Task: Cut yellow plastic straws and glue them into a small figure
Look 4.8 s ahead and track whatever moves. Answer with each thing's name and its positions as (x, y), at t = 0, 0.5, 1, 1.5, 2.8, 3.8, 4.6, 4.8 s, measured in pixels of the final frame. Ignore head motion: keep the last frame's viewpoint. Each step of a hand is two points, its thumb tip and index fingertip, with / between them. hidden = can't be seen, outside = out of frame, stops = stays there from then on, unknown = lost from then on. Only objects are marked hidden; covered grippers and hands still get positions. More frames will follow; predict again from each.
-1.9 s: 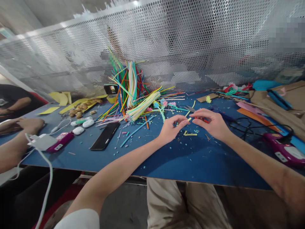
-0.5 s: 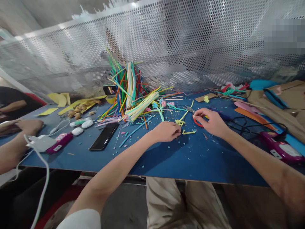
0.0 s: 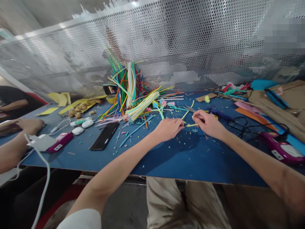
short bent yellow pipe-cleaner piece: (192, 125) (207, 113) (211, 108) (196, 118) (190, 122) (191, 122) (187, 122) (187, 122)
left hand: (183, 127)/(181, 126) (178, 124)/(175, 124) (171, 119)/(172, 112) (184, 125)/(183, 122) stops
right hand: (194, 119)/(194, 120) (208, 107)/(208, 107) (215, 102)/(216, 102) (200, 110)/(201, 110) (193, 117)/(195, 118) (196, 117)/(194, 116) (192, 123)/(187, 124) (192, 124)/(187, 124)

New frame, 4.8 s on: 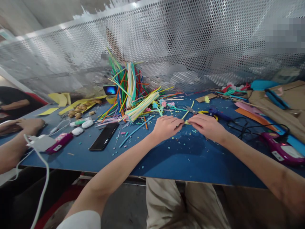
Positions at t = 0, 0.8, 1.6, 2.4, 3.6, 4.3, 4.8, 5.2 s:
short bent yellow pipe-cleaner piece: (187, 123) (187, 122) (188, 121) (187, 122) (192, 114) (191, 118) (190, 119) (189, 125)
left hand: (182, 124)/(182, 123) (181, 124)/(182, 123) (181, 125)/(182, 122) (182, 124)/(183, 123) (175, 112)/(177, 114) (180, 119)/(179, 120) (184, 127)/(185, 127) (183, 126)/(185, 126)
right hand: (192, 124)/(187, 124) (193, 124)/(190, 118) (193, 123)/(193, 116) (192, 123)/(192, 117) (197, 116)/(200, 109) (196, 119)/(197, 111) (196, 120)/(195, 111) (194, 125)/(191, 117)

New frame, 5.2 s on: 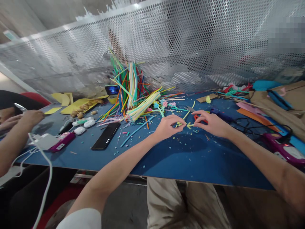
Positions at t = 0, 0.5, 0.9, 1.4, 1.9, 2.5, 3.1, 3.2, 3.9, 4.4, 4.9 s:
short bent yellow pipe-cleaner piece: (190, 125) (190, 134) (193, 134) stops
left hand: (184, 126)/(186, 126) (182, 122)/(181, 122) (186, 125)/(186, 124) (186, 128)/(191, 123) (186, 129)/(192, 122) (186, 130)/(193, 122) (189, 129)/(192, 120) (189, 130)/(192, 121) (190, 133)/(194, 127) stops
right hand: (195, 125)/(192, 117) (195, 134)/(191, 128) (191, 125)/(189, 125) (191, 123)/(189, 122) (193, 123)/(192, 123) (195, 122)/(195, 124) (196, 121)/(195, 119) (195, 122)/(193, 120) (195, 126)/(194, 127) (197, 124)/(193, 123) (197, 122)/(195, 123)

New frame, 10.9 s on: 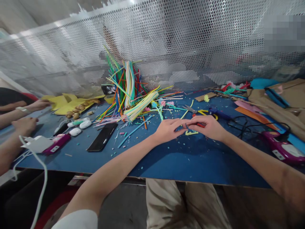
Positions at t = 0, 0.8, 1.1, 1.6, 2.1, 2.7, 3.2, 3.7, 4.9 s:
left hand: (186, 130)/(190, 121) (186, 139)/(192, 131) (186, 138)/(191, 130) (185, 134)/(189, 126) (186, 131)/(188, 123) (187, 129)/(186, 118) (186, 131)/(188, 120) (187, 126)/(184, 113) (184, 123)/(193, 117)
right hand: (191, 128)/(187, 126) (190, 138)/(191, 139) (191, 136)/(191, 137) (192, 129)/(192, 129) (190, 134)/(190, 131) (193, 126)/(194, 126) (190, 131)/(191, 132) (192, 122)/(193, 122) (195, 118)/(194, 118)

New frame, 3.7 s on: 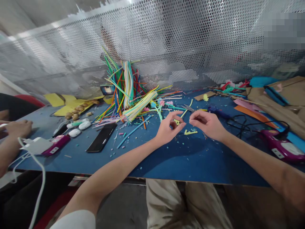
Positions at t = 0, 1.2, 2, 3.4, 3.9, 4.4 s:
left hand: (185, 125)/(182, 113) (182, 123)/(191, 116) stops
right hand: (191, 122)/(192, 122) (194, 117)/(192, 118) (196, 117)/(195, 119) (197, 116)/(197, 118) (198, 115)/(198, 118) (201, 112)/(200, 114)

